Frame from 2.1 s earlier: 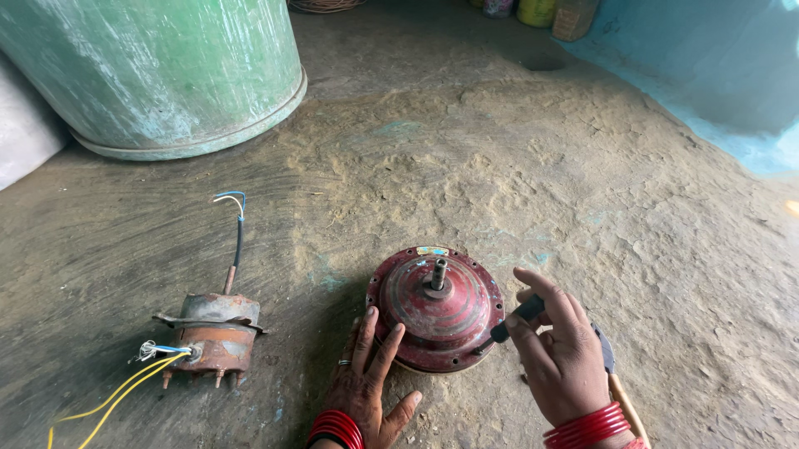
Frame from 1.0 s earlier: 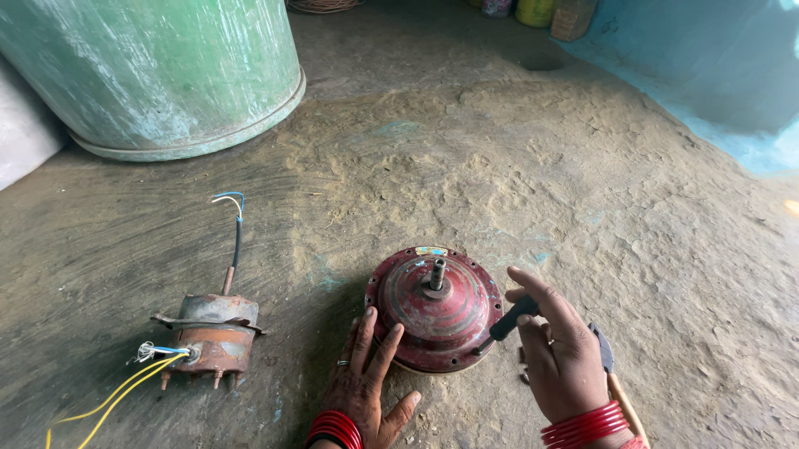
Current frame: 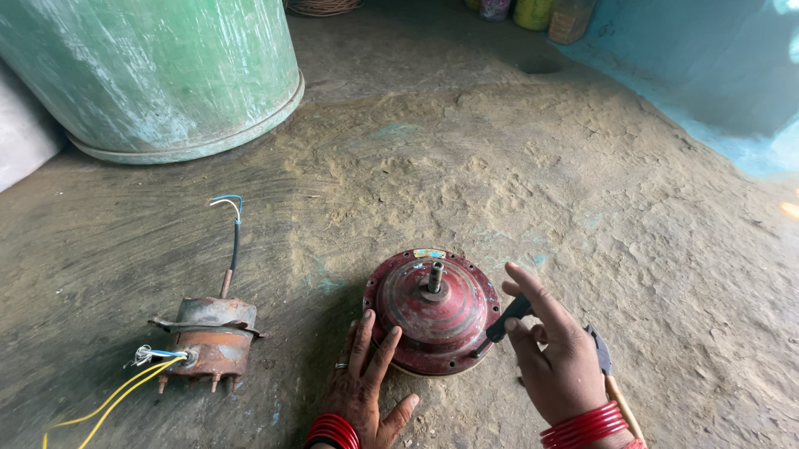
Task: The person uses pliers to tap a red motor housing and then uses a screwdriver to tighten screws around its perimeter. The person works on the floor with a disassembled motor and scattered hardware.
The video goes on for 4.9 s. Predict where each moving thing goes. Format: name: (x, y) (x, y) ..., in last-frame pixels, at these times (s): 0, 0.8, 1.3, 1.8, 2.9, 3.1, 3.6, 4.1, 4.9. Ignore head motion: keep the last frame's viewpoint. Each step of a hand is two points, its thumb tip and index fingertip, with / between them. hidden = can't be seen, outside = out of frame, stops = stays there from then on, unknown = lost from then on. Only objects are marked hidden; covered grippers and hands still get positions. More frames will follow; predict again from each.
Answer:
right hand: (510, 324)/(513, 269) (503, 327)/(508, 267) (507, 323)/(514, 273) (507, 323)/(520, 276) (488, 330)/(517, 291) (497, 324)/(521, 290) (504, 330)/(518, 289) (493, 330)/(522, 293) (492, 331)/(521, 295)

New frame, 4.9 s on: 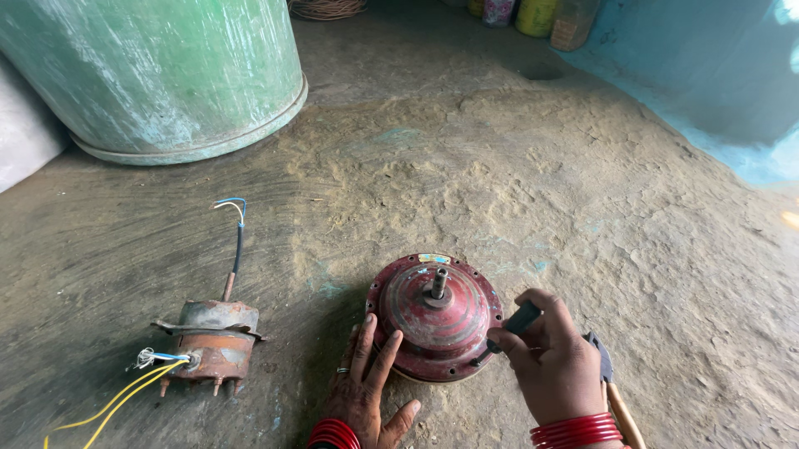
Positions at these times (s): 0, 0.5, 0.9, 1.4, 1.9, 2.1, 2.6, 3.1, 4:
dark green-handled screwdriver: (508, 332) (514, 336) (522, 325) (512, 332) (508, 333) (505, 333) (494, 339) (512, 332) (571, 347)
small metal screw: (474, 363) (474, 360) (476, 360) (476, 361) (475, 361) (475, 361) (477, 371) (475, 358) (490, 349)
right hand: (492, 336)/(522, 300) (492, 331)/(538, 315) (509, 328)/(540, 296) (507, 330)/(530, 298) (507, 337)/(514, 296) (505, 338)/(512, 292) (491, 346)/(497, 305) (503, 335)/(531, 301) (561, 339)/(578, 320)

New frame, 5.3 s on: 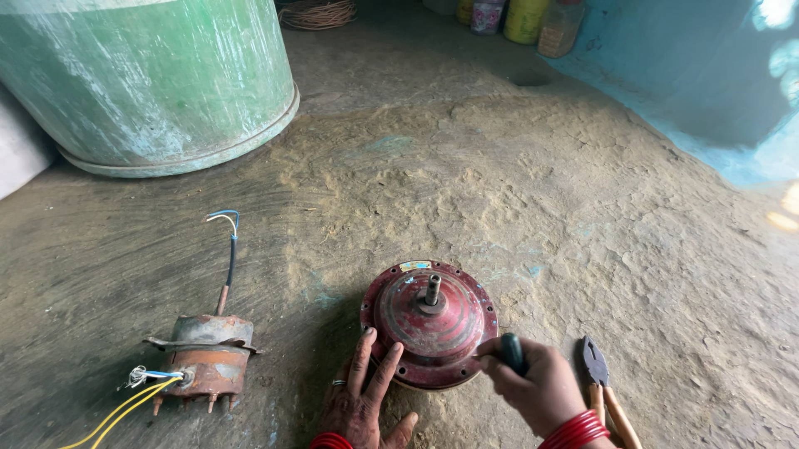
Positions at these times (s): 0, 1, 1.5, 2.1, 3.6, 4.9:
dark green-handled screwdriver: (509, 353) (491, 365) (521, 350) (499, 332) (479, 339) (487, 334)
right hand: (483, 360)/(483, 361) (469, 374)/(466, 363) (533, 317)/(511, 307) (504, 326)/(513, 307) (489, 337)/(483, 288) (482, 333)/(493, 283)

